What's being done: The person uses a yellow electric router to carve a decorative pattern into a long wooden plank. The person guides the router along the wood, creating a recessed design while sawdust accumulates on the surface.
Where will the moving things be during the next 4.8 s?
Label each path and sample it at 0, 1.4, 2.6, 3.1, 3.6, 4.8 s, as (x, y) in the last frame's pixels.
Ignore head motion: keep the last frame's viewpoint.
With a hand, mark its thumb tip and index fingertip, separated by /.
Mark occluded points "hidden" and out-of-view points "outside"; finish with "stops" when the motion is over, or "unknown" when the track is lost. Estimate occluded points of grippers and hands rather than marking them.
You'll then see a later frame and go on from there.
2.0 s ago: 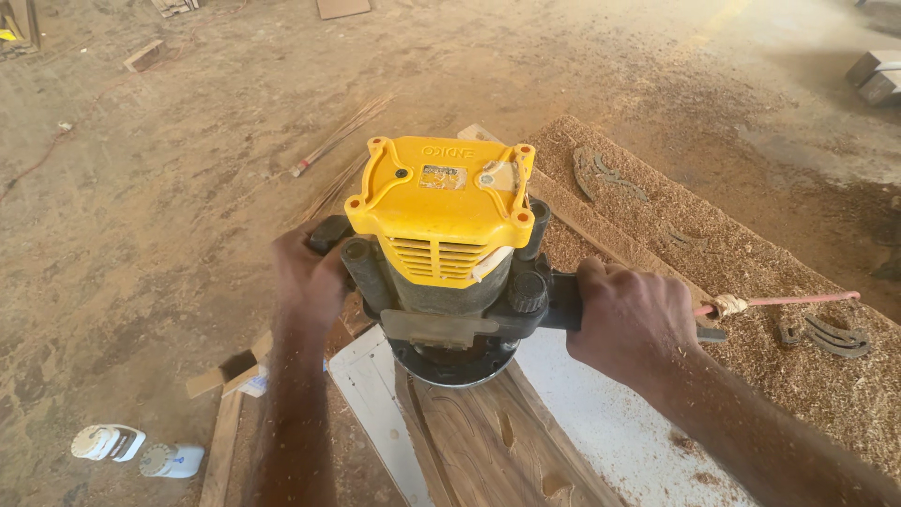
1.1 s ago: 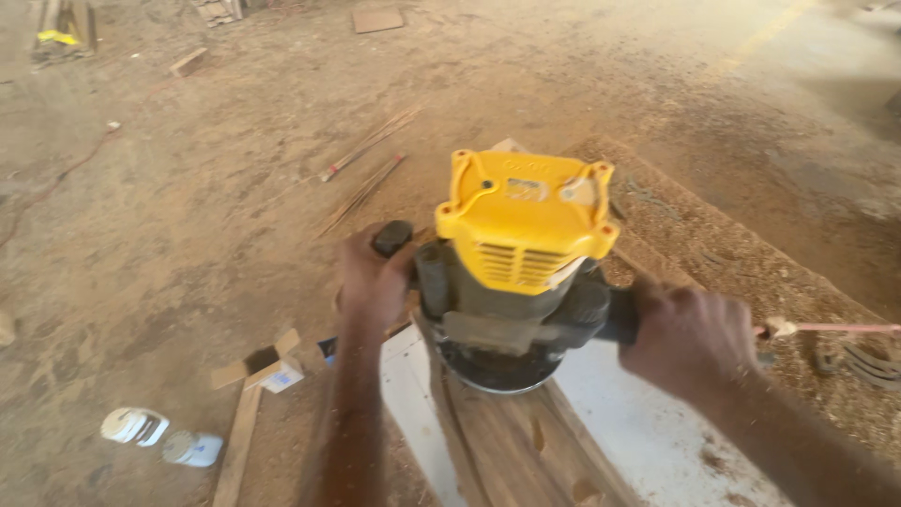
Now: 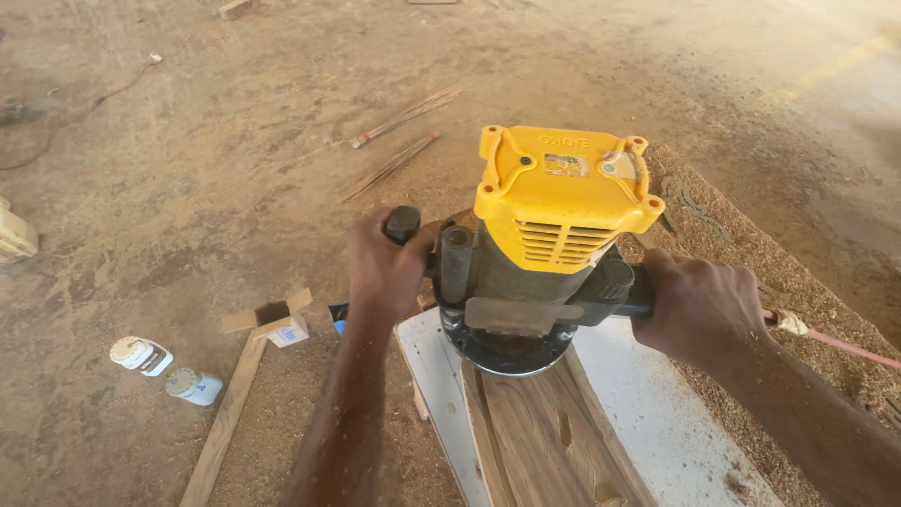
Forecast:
yellow electric router: (538, 251) (514, 258) (515, 253) (524, 244) (501, 273) (513, 293)
left hand: (426, 234)/(416, 244) (379, 269)/(372, 290) (383, 261)/(382, 274) (390, 252)/(383, 267) (370, 293)/(361, 316) (376, 321)/(369, 344)
right hand: (644, 292)/(653, 290) (628, 302)/(629, 287) (624, 294)/(630, 279) (633, 289)/(640, 275) (614, 298)/(614, 284) (625, 315)/(626, 306)

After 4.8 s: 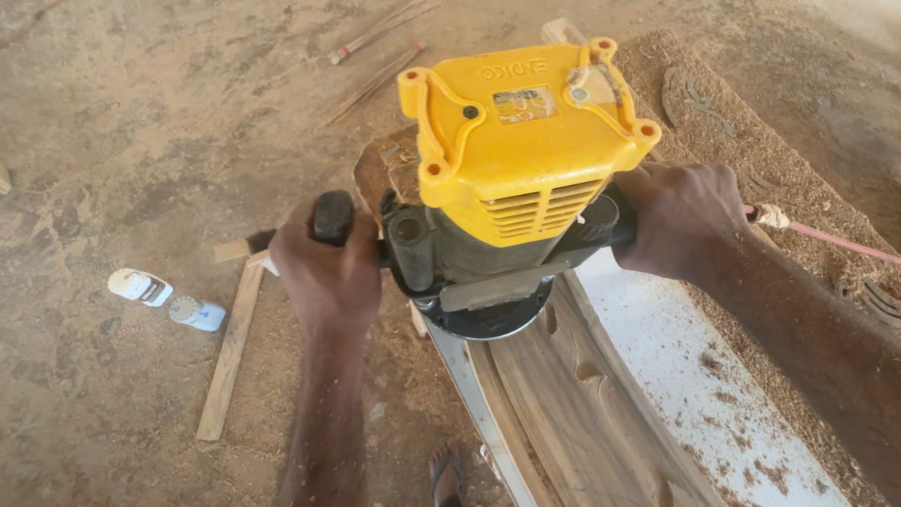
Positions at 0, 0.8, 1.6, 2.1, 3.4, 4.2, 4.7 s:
yellow electric router: (501, 189) (485, 195) (473, 201) (445, 195) (469, 192) (476, 195) (495, 193)
left hand: (360, 218)/(354, 242) (341, 240)/(337, 262) (336, 252)/(331, 271) (324, 231)/(321, 235) (333, 229)/(334, 247) (335, 218)/(330, 240) (350, 213)/(346, 228)
right hand: (615, 210)/(617, 201) (604, 211)/(606, 202) (607, 222)/(622, 230) (582, 213)/(602, 203) (603, 225)/(613, 212) (606, 230)/(624, 220) (617, 225)/(634, 215)

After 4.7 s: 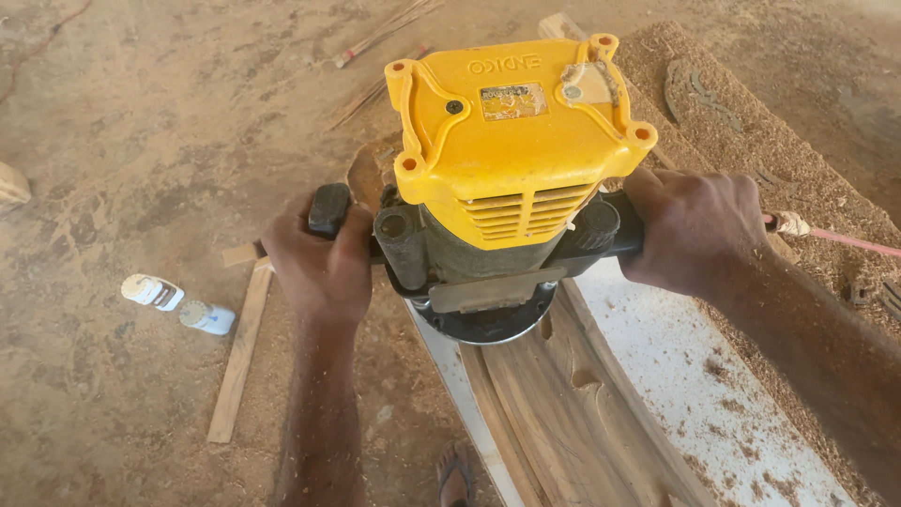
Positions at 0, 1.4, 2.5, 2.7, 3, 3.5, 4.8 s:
yellow electric router: (503, 190) (509, 223) (508, 193) (516, 191) (541, 211) (531, 151) (528, 209)
left hand: (358, 213)/(354, 228) (363, 249)/(357, 272) (367, 215)/(361, 236) (375, 209)/(365, 214) (381, 226)/(375, 241) (379, 169)/(370, 165) (361, 239)/(356, 254)
right hand: (626, 221)/(644, 211) (627, 246)/(635, 225) (623, 223)/(631, 206) (633, 228)/(643, 215) (652, 246)/(651, 228) (645, 207)/(648, 189) (634, 237)/(628, 209)

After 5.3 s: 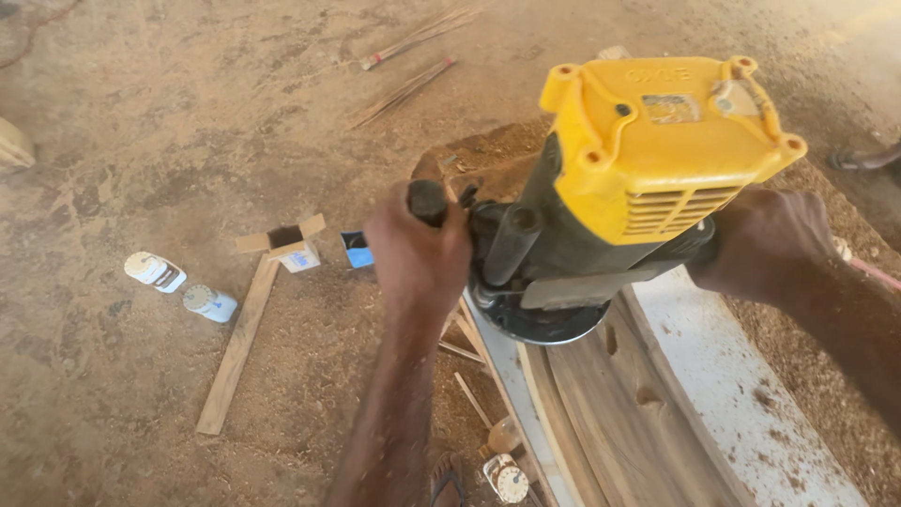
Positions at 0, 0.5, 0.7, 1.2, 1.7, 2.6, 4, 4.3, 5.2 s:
yellow electric router: (610, 197) (615, 199) (611, 207) (602, 219) (580, 232) (591, 230) (627, 246) (630, 250) (614, 234)
left hand: (450, 209)/(443, 215) (449, 206)/(435, 211) (445, 213)/(436, 218) (437, 232)/(431, 243) (421, 256)/(417, 276) (436, 240)/(425, 264) (480, 232)/(463, 243) (483, 231)/(467, 246) (462, 233)/(452, 246)
right hand: (698, 234)/(710, 230) (702, 243)/(709, 230) (699, 249)/(707, 241) (689, 260)/(702, 252) (682, 272)/(699, 268) (685, 277)/(687, 250) (734, 315)/(756, 340) (735, 322)/(760, 345) (717, 309)/(734, 298)

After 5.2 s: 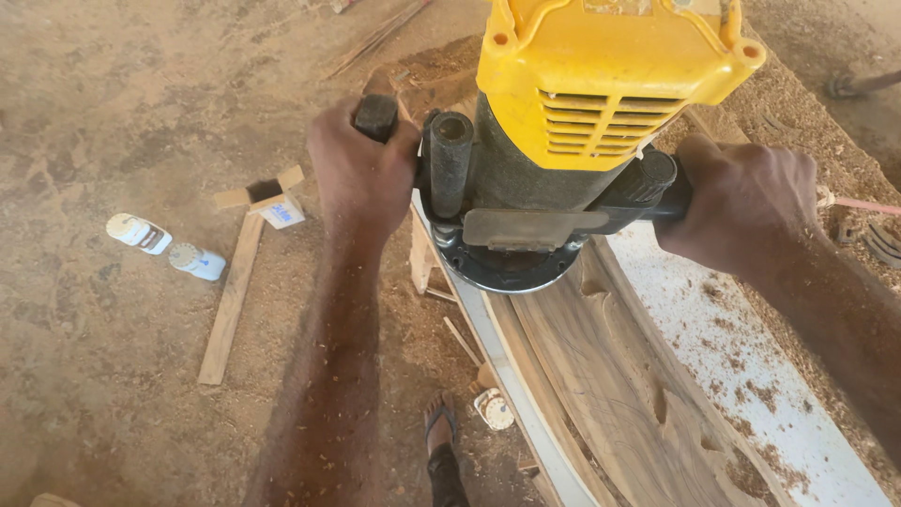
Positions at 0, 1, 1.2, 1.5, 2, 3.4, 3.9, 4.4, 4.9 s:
yellow electric router: (560, 124) (524, 143) (536, 149) (548, 156) (542, 156) (515, 140) (480, 133) (492, 135) (489, 132)
left hand: (401, 130)/(390, 143) (384, 158)/(379, 173) (401, 150)/(394, 163) (412, 142)/(403, 159) (400, 147)/(391, 165) (372, 157)/(357, 161) (363, 145)/(349, 146) (379, 134)/(364, 162) (382, 134)/(372, 164)
right hand: (672, 203)/(689, 190) (632, 197)/(648, 187) (643, 221)/(661, 214) (657, 221)/(685, 240) (653, 215)/(673, 210) (635, 172)/(655, 176) (592, 162)/(608, 159) (608, 167)/(631, 158) (613, 165)/(635, 159)

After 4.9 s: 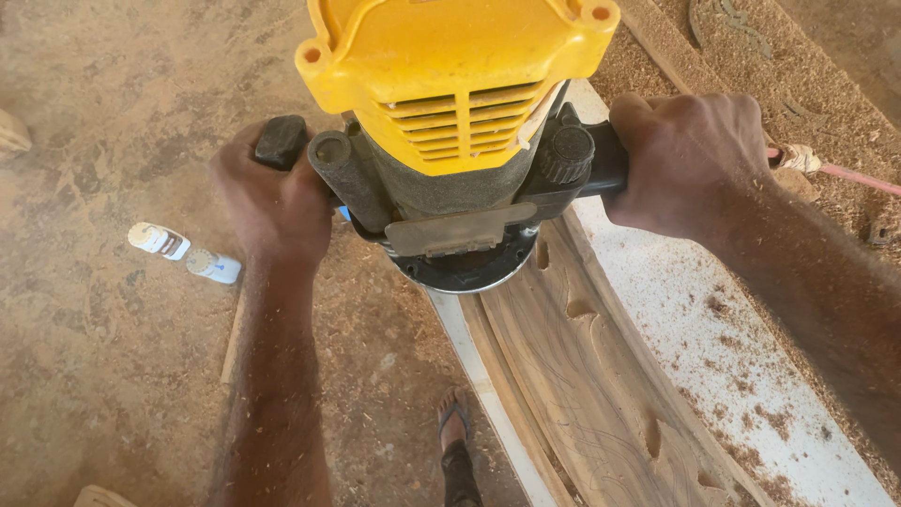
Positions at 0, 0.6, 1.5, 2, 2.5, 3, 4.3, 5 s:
yellow electric router: (455, 124) (460, 111) (473, 105) (486, 115) (515, 120) (516, 97) (503, 142) (500, 87)
left hand: (320, 131)/(312, 169) (326, 117)/(311, 140) (343, 108)/(326, 137) (362, 112)/(349, 135) (378, 115)/(362, 118) (338, 108)/(332, 110) (331, 152)/(322, 158) (345, 101)/(337, 111)
right hand: (614, 158)/(642, 150) (618, 166)/(644, 155) (626, 179)/(654, 176) (633, 200)/(655, 193) (643, 194)/(668, 206) (642, 191)/(665, 171) (624, 190)/(644, 176) (616, 148)/(630, 132)

